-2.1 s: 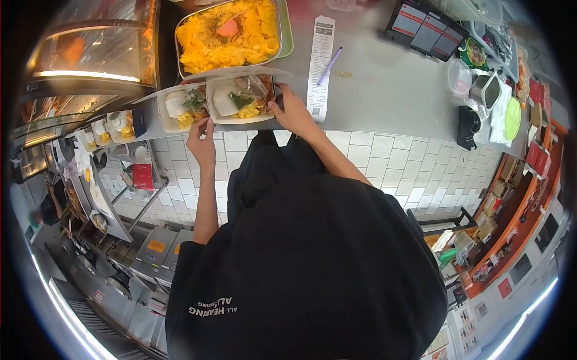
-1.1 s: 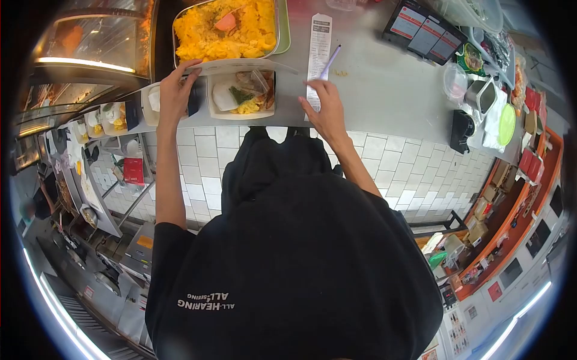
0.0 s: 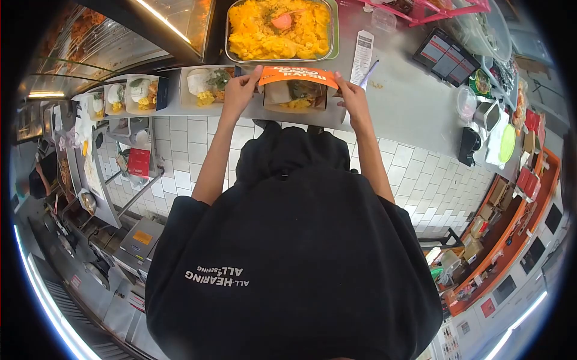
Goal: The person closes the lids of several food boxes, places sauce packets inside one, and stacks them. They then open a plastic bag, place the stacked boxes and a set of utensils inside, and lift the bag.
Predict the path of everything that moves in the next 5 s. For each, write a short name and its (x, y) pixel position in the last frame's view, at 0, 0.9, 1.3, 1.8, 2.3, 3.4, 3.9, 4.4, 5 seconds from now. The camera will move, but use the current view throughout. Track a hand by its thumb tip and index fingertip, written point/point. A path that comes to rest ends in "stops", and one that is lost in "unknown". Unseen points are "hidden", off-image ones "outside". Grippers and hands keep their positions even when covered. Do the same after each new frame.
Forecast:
orange Mang Katsu food box: (296, 90) (299, 93) (301, 96) (300, 97) (300, 99) (386, 108) (412, 113) (411, 112) (420, 114)
left hand: (262, 69)/(261, 79) (254, 56)/(253, 75) (261, 65)/(263, 75) (269, 76)/(267, 82) (283, 110)/(299, 79) (394, 129)/(410, 103) (424, 131)/(435, 110) (427, 131)/(437, 109) (393, 89)/(398, 73)
right hand: (334, 75)/(333, 82) (328, 60)/(329, 54) (337, 89)/(341, 84) (338, 86)/(344, 84) (315, 113)/(320, 75) (483, 161)/(483, 161) (470, 166)/(467, 167) (429, 128)/(433, 133) (424, 117)/(426, 117)

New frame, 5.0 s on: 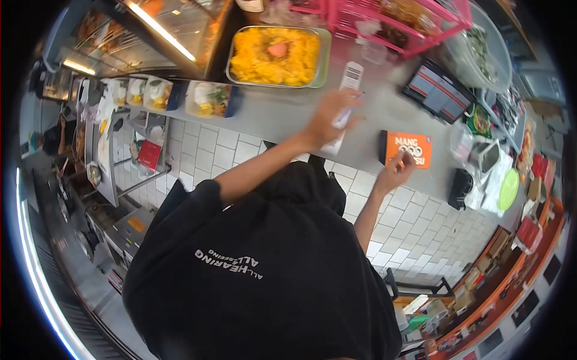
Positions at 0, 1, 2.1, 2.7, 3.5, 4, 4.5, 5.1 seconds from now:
orange Mang Katsu food box: (406, 149) (385, 146) stops
orange Mang Katsu food box: (212, 100) (211, 100) (213, 100) (234, 111) (424, 153) (421, 151) stops
left hand: (355, 115)/(359, 99) (183, 88)/(190, 94) (205, 118)/(205, 95) (236, 122)/(232, 96) (422, 172)/(436, 149) (419, 168)/(434, 147) (421, 171)/(431, 149) (342, 156)/(340, 155)
right hand: (399, 149)/(403, 149) (223, 88)/(235, 89) (220, 117)/(208, 106) (360, 152)/(366, 146) (470, 211)/(465, 209) (431, 174)/(427, 173) (419, 165)/(418, 170) (374, 183)/(370, 192)

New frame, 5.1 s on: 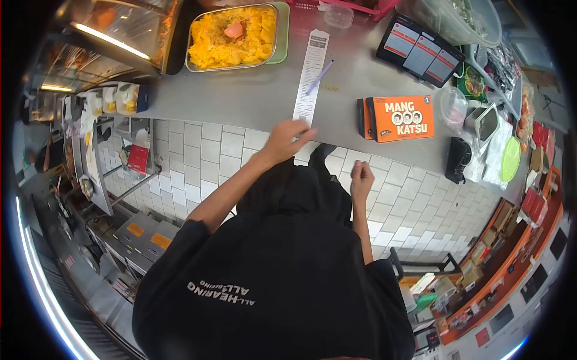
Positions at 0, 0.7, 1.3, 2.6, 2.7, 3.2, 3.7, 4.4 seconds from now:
clear packet of brown sauce: hidden hidden hidden (290, 32) (273, 41) (196, 133) (114, 104) hidden
clear packet of brown sauce: hidden hidden hidden hidden hidden hidden (291, 26) (105, 107)
left hand: (311, 132)/(309, 131) (233, 144)/(235, 146) (243, 138)/(247, 137) (276, 52)/(265, 32) (273, 38)/(273, 33) (185, 127)/(185, 126) (113, 103)/(112, 104) (116, 112)/(115, 112)
right hand: (357, 159)/(353, 170) (310, 126)/(325, 111) (356, 1)/outside (298, 36)/(304, 19) (280, 48)/(280, 24) outside (297, 24)/(301, 25) (95, 104)/(98, 97)

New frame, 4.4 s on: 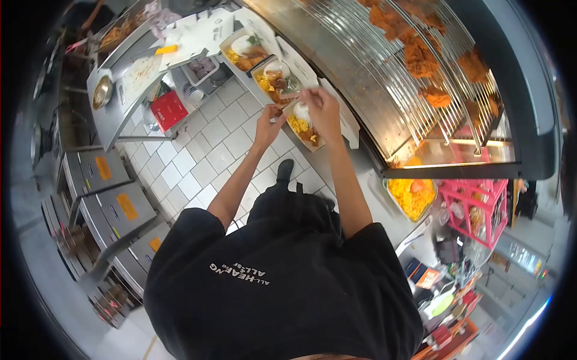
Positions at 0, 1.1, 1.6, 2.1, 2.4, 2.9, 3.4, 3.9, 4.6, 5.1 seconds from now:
orange Mang Katsu food box: (307, 126) (367, 200) (362, 199) (359, 197) (365, 203) (362, 201) (375, 214) (388, 236) stops
left hand: (285, 113)/(279, 106) (362, 168)/(357, 153) (354, 191)/(352, 173) (351, 181)/(344, 171) (345, 206)/(369, 190) (348, 212)/(371, 199) (362, 226)/(380, 213) (378, 246)/(396, 235) (384, 246)/(402, 238) (387, 244)/(402, 237)
right hand: (305, 93)/(309, 87) (395, 209)/(396, 207) (368, 209)/(381, 201) (376, 205)/(376, 202) (365, 220)/(375, 196) (357, 215)/(372, 202) (368, 228)/(388, 224) (385, 249)/(395, 244) (425, 274)/(428, 266) (397, 242)/(397, 235)

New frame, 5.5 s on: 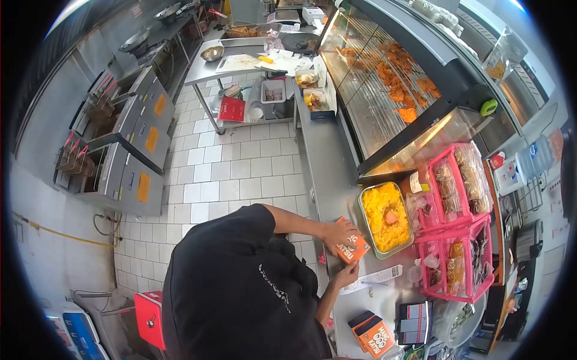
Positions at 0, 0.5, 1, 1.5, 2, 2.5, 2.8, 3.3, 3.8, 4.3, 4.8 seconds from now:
orange Mang Katsu food box: (348, 241) (351, 247) (352, 246) (353, 245) (349, 243) (352, 242) (360, 279) (382, 346) stops
orange Mang Katsu food box: (317, 102) (317, 102) (317, 102) (317, 102) (317, 102) (317, 102) (317, 102) (317, 102) (328, 142) (338, 193) (335, 193)
left hand: (335, 253)/(356, 247) (341, 259)/(361, 249) (347, 260)/(366, 248) (348, 261)/(366, 250) (346, 255)/(363, 247) (346, 258)/(365, 243) (354, 291)/(380, 271) (336, 147)/(335, 135) unknown
right hand: (355, 259)/(358, 256) outside outside outside (349, 253)/(352, 264) (347, 262)/(350, 261) (355, 295)/(364, 300) (384, 349)/(378, 353) unknown

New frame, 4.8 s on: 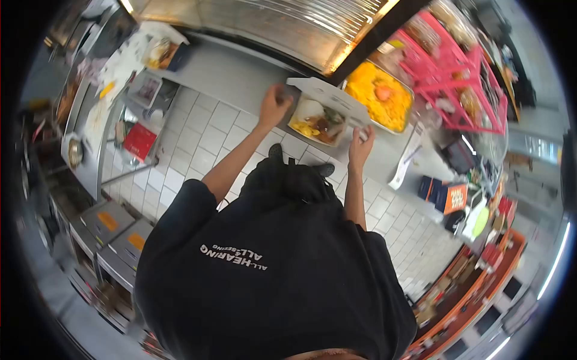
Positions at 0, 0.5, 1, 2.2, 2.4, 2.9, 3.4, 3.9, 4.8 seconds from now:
orange Mang Katsu food box: (319, 121) (320, 117) (319, 115) (320, 117) (342, 128) (465, 196) (465, 197) (464, 195) hidden
left hand: (291, 94)/(285, 84) (305, 102)/(303, 90) (303, 95)/(294, 96) (316, 132)/(330, 108) (351, 148)/(362, 123) (463, 211)/(474, 193) (464, 212)/(477, 198) (464, 211)/(474, 198) (200, 66)/(183, 56)
right hand: (358, 126)/(363, 123) (338, 125)/(350, 118) (349, 117)/(347, 120) (348, 158)/(352, 143) (426, 205)/(424, 204) (459, 223)/(455, 223) (455, 226)/(458, 224) (462, 204)/(462, 207) (386, 202)/(376, 204)

